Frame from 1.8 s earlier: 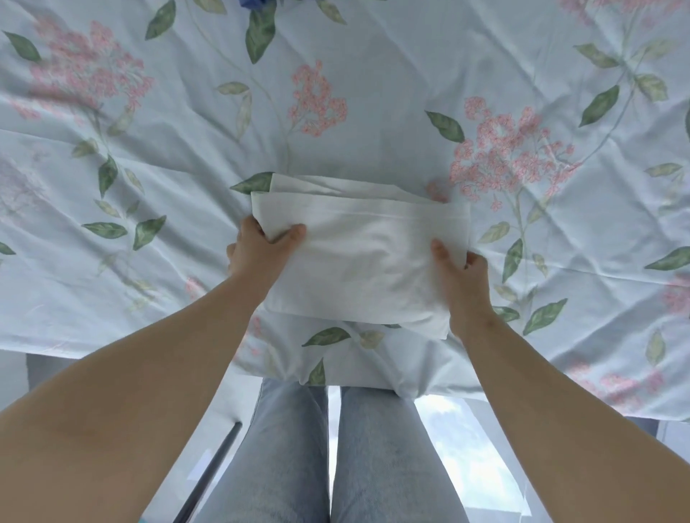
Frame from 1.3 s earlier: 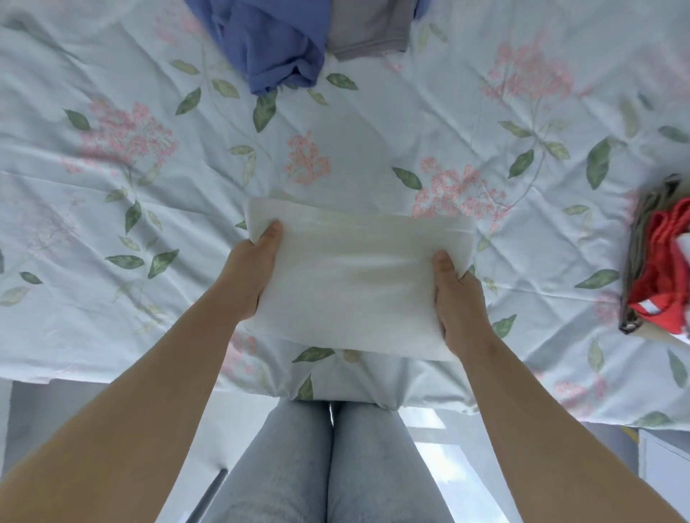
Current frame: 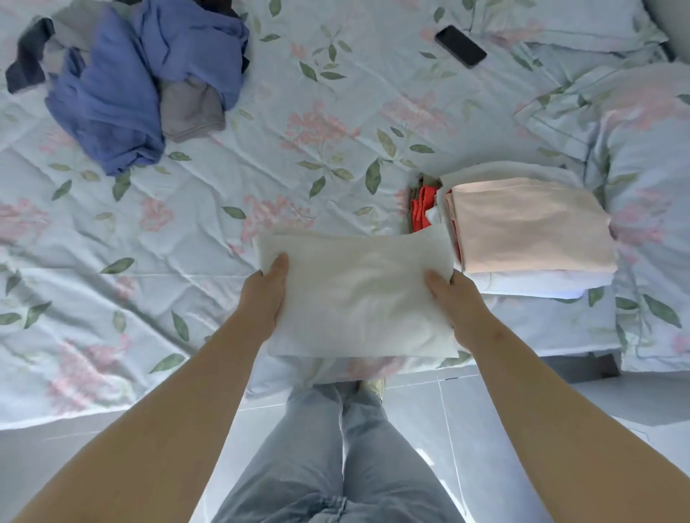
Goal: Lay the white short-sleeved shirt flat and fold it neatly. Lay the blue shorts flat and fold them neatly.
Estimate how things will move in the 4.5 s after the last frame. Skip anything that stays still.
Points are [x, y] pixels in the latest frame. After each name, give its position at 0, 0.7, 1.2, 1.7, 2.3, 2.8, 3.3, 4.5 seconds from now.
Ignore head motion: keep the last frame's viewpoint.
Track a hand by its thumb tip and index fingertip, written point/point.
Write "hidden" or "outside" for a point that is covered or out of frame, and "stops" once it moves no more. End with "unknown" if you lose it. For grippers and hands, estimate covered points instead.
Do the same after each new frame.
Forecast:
white short-sleeved shirt: [358, 295] [363, 233] [343, 222] [343, 222] [343, 222] hidden hidden hidden
blue shorts: [108, 102] [108, 102] [108, 102] [108, 102] [108, 102] [108, 102] [108, 102] [36, 55]
left hand: [282, 251]/[286, 270] [318, 219]/[292, 214] [310, 210]/[296, 191] [100, 125]/[69, 78] outside outside outside outside
right hand: [427, 271]/[421, 266] [409, 220]/[415, 228] [382, 209]/[392, 190] [188, 118]/[194, 82] outside outside outside [62, 101]/[72, 88]

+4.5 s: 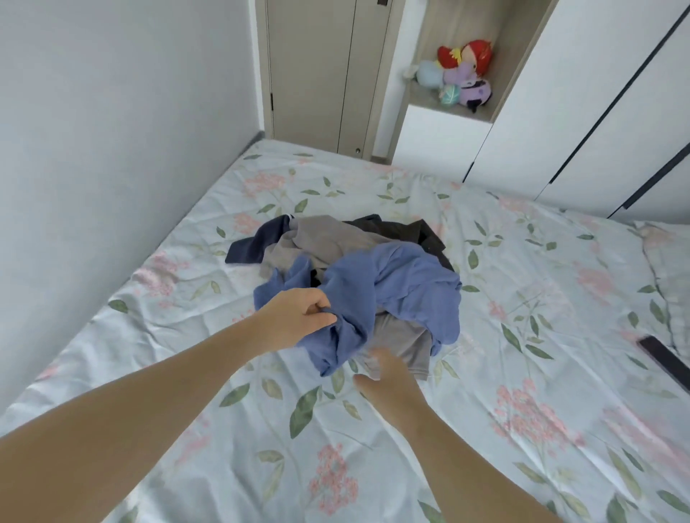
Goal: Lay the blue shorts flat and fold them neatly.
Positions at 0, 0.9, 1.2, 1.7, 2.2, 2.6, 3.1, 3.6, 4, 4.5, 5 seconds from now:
blue shorts: [336, 307] [219, 349] [235, 293] [352, 362] [236, 424] [282, 381] [354, 372] [319, 323] [334, 389] [342, 347] [303, 94]

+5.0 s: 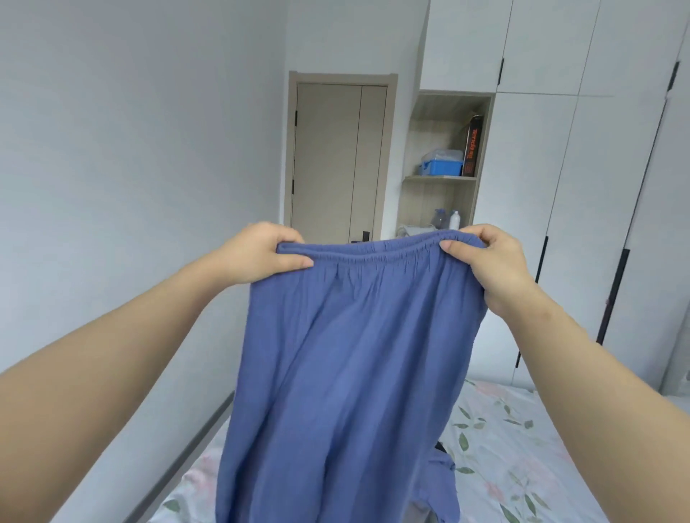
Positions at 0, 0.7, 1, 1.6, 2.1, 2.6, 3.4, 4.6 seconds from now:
blue shorts: [350, 377] [367, 427] [363, 436] [353, 430] [346, 447] [348, 461] [342, 477] [371, 497]
left hand: [313, 259]/[304, 263] [296, 307]/[298, 309] [347, 316]/[363, 330] [352, 305]/[364, 318] [347, 350]/[353, 321] [363, 363]/[357, 360] [331, 372]/[324, 366] [362, 426]/[368, 415]
right hand: [440, 238]/[451, 239] [429, 314]/[425, 308] [377, 322]/[398, 328] [365, 353]/[379, 337] [367, 354]/[380, 348] [356, 361]/[375, 360] [378, 396]/[401, 386] [404, 374]/[394, 369]

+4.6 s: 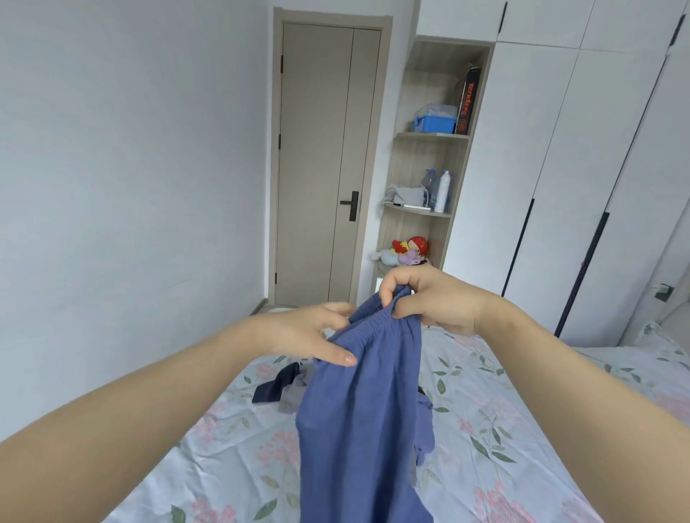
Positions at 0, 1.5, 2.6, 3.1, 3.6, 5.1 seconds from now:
blue shorts: [361, 415] [365, 310] [376, 339] [372, 471] outside outside
left hand: [354, 358]/[358, 350] [317, 143]/[329, 150] [338, 203]/[340, 198] [295, 368]/[306, 376] outside outside
right hand: [393, 312]/[385, 306] [434, 158]/[425, 157] [456, 214]/[449, 215] [462, 387]/[463, 406] outside outside

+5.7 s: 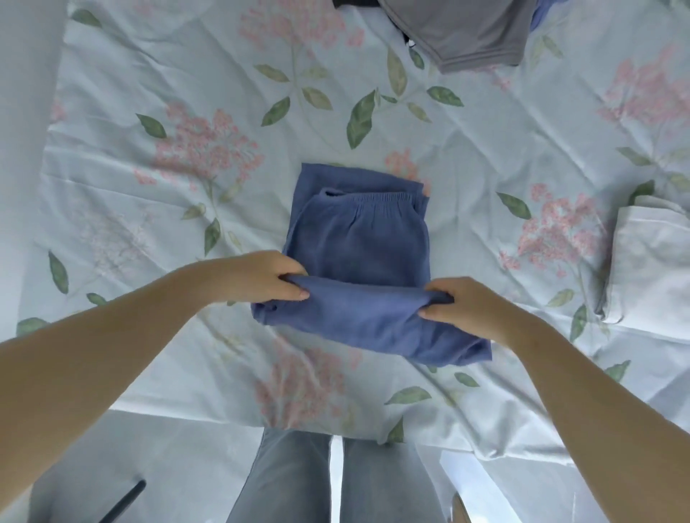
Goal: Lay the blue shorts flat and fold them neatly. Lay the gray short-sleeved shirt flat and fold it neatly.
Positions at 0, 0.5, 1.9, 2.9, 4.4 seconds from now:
blue shorts: [361, 275] [369, 243] [689, 273] [665, 254] [665, 254]
gray printed short-sleeved shirt: [464, 30] [464, 30] [464, 30] [464, 30] [667, 43]
crumpled blue garment: [546, 9] [546, 9] [546, 9] [546, 9] outside
left hand: [305, 294]/[293, 300] [330, 201]/[282, 174] outside [463, 184]/[467, 142] [643, 3]/[648, 4]
right hand: [421, 309]/[426, 316] [401, 224]/[445, 201] outside [551, 160]/[550, 128] outside

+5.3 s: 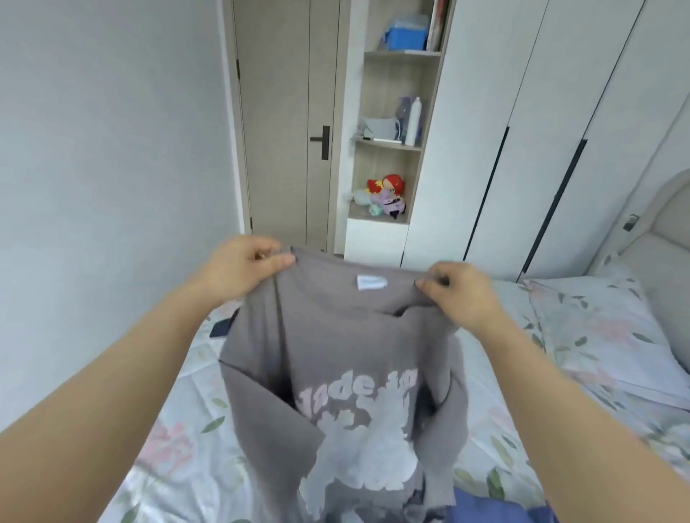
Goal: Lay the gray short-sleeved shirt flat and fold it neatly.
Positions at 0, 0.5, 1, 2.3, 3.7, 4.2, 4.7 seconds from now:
gray printed short-sleeved shirt: [350, 399] [336, 417] [321, 478] outside [234, 465] [231, 460] [222, 464]
left hand: [292, 255]/[271, 272] [276, 288]/[269, 289] [242, 375]/[236, 388] outside [173, 410]/[172, 406] [182, 442]/[175, 449] [130, 456]/[116, 456]
right hand: [420, 279]/[428, 292] [425, 281]/[451, 307] [415, 442]/[417, 428] [196, 342]/[149, 385] [258, 416]/[266, 399] [233, 464]/[249, 436] [233, 466]/[251, 437]

